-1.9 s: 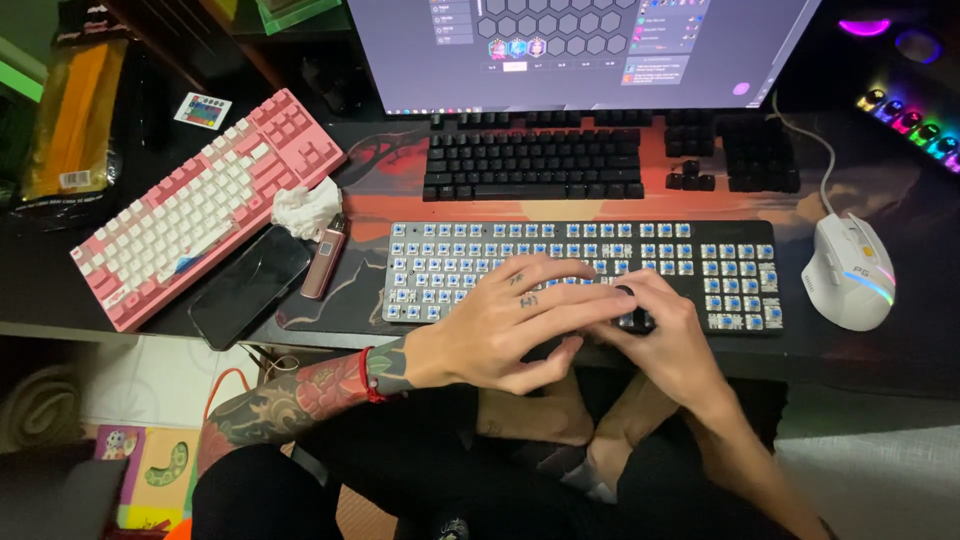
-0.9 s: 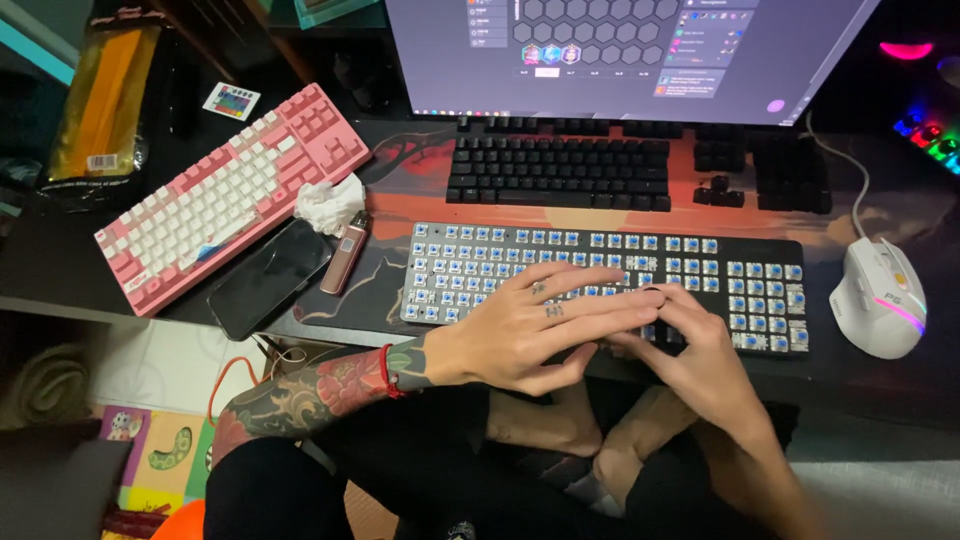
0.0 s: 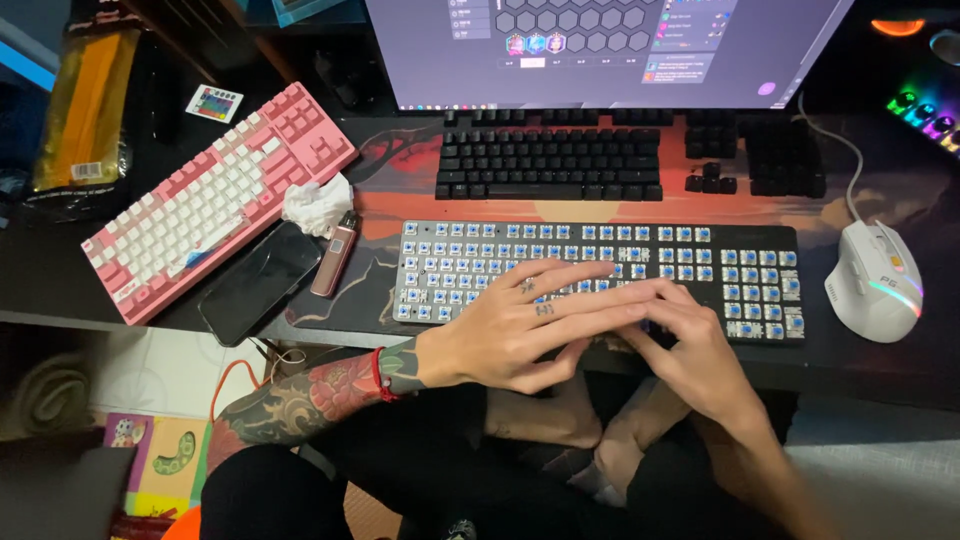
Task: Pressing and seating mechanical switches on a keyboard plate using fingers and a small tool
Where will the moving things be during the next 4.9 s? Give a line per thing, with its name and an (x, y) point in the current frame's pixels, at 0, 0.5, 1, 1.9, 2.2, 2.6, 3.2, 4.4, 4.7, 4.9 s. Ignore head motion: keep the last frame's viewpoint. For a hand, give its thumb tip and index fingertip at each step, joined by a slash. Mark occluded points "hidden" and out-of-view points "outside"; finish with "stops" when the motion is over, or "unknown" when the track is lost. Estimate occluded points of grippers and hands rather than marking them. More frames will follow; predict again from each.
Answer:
black-handled screwdriver: (653, 327) hidden hidden (638, 319) (642, 317) (642, 324) (645, 319) (631, 315) (637, 317) (639, 315)
right hand: (610, 326)/(616, 319) (613, 327)/(606, 320) (606, 328)/(613, 314) (606, 317)/(634, 328) (599, 321)/(630, 322) (614, 326)/(623, 326) (602, 318)/(631, 320) (612, 340)/(609, 302) (618, 331)/(619, 316) (613, 330)/(631, 317)

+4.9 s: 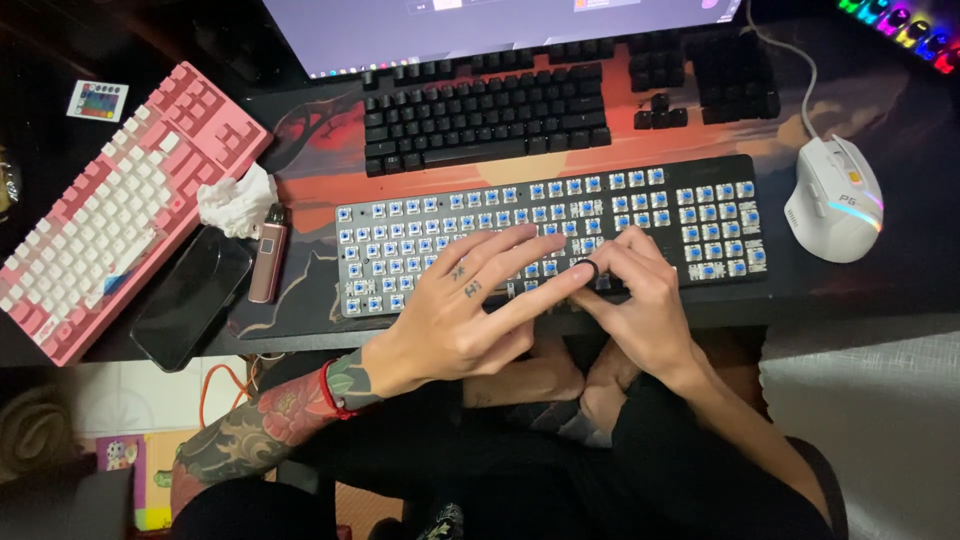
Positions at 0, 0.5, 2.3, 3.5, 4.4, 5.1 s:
black-handled screwdriver: (590, 273) (596, 285) (575, 295) (565, 283) (571, 286) (579, 302)
left hand: (533, 319)/(581, 268) (527, 316)/(575, 270) (532, 338)/(569, 283) (526, 308)/(560, 266) (527, 317)/(566, 273) (537, 345)/(572, 295)
right hand: (569, 289)/(584, 274) (572, 298)/(569, 279) (953, 428)/(932, 434) outside outside/(730, 534) (689, 411)/(686, 350)

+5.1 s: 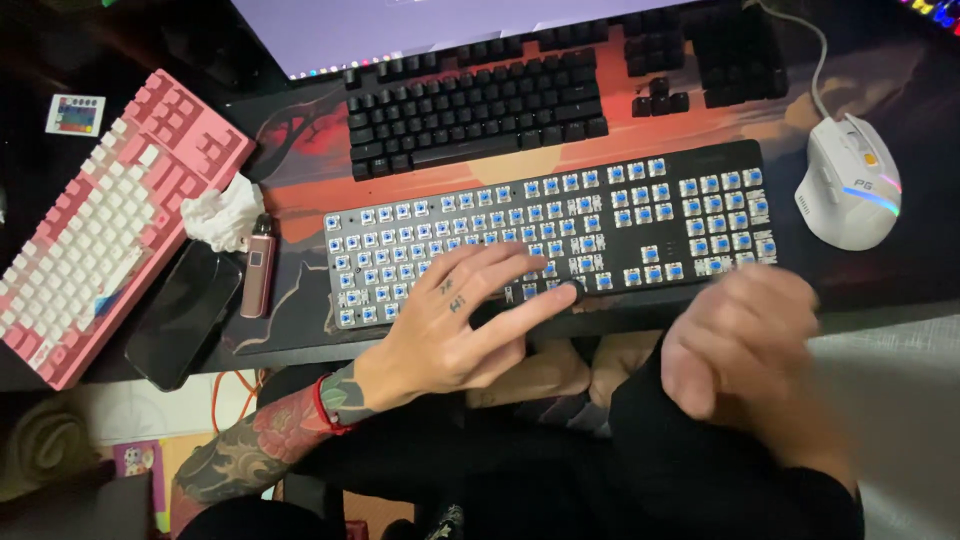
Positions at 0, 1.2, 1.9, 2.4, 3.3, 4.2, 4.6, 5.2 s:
black-handled screwdriver: (573, 294) (763, 202) (766, 207) (722, 227) (726, 238) (733, 218) (726, 217) (716, 230)
left hand: (532, 341)/(565, 288) (451, 494)/(431, 470) (513, 299)/(502, 165) (506, 304)/(493, 169) (500, 306)/(488, 176) (496, 312)/(497, 175) (497, 310)/(498, 177) (501, 307)/(487, 179)
right hand: (692, 406)/(688, 338) (810, 188)/(736, 213) (731, 219)/(725, 247) (759, 221)/(709, 237) (724, 244)/(727, 186) (830, 168)/(726, 199) (804, 179)/(723, 176) (747, 226)/(739, 197)

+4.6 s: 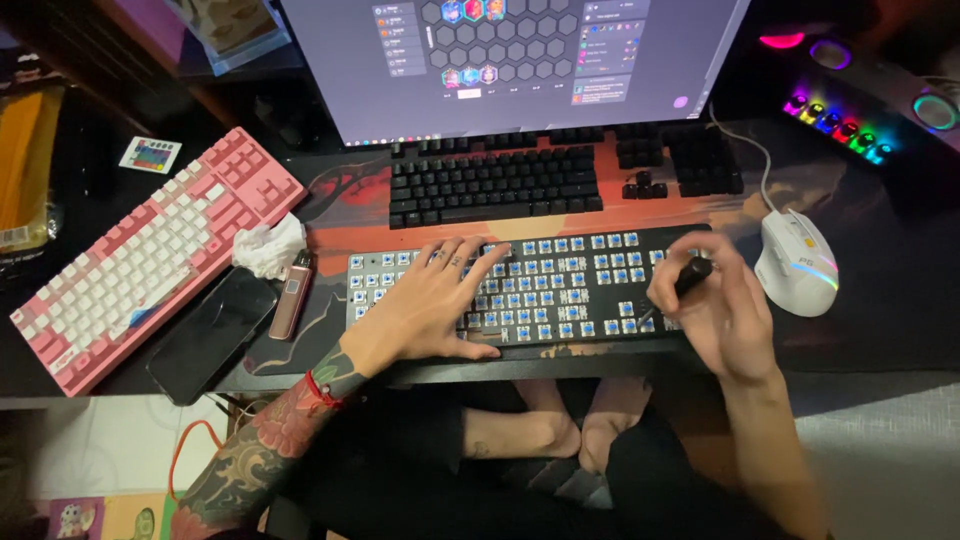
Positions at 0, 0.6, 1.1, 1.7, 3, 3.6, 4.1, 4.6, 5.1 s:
black-handled screwdriver: (686, 280) (677, 286) (681, 285) (683, 286) (700, 298) (683, 283) (685, 290) (731, 281) (751, 278)
right hand: (739, 253)/(681, 250) (698, 280)/(693, 263) (731, 266)/(672, 256) (697, 284)/(685, 249) (765, 257)/(687, 254) (717, 260)/(687, 266) (706, 281)/(691, 242) (759, 266)/(725, 279) (769, 279)/(738, 284)

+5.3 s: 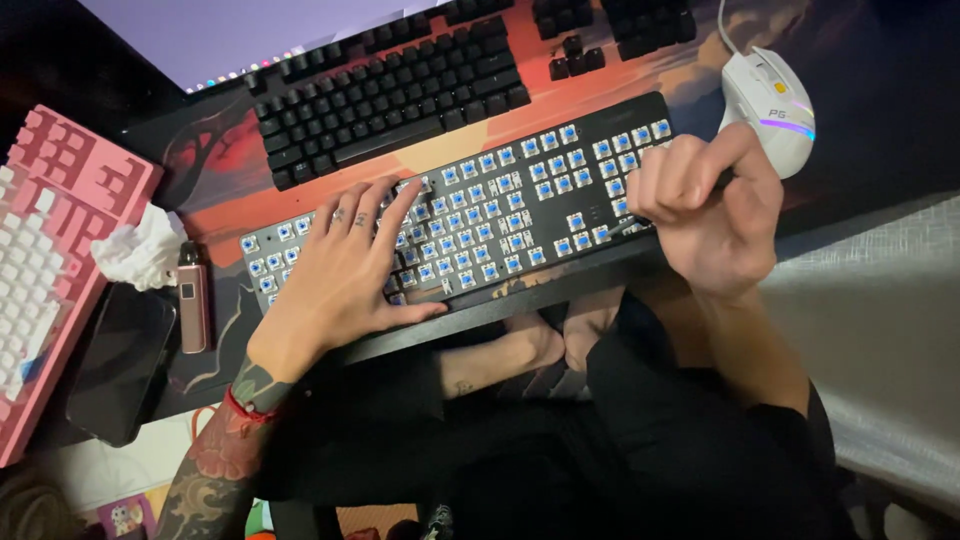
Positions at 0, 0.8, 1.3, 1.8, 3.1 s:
black-handled screwdriver: (714, 186) (664, 196) (638, 198) (625, 206) (624, 199)
right hand: (735, 188)/(700, 196) (691, 198)/(644, 201) (698, 163)/(622, 202) (641, 202)/(632, 164) (698, 159)/(611, 175)

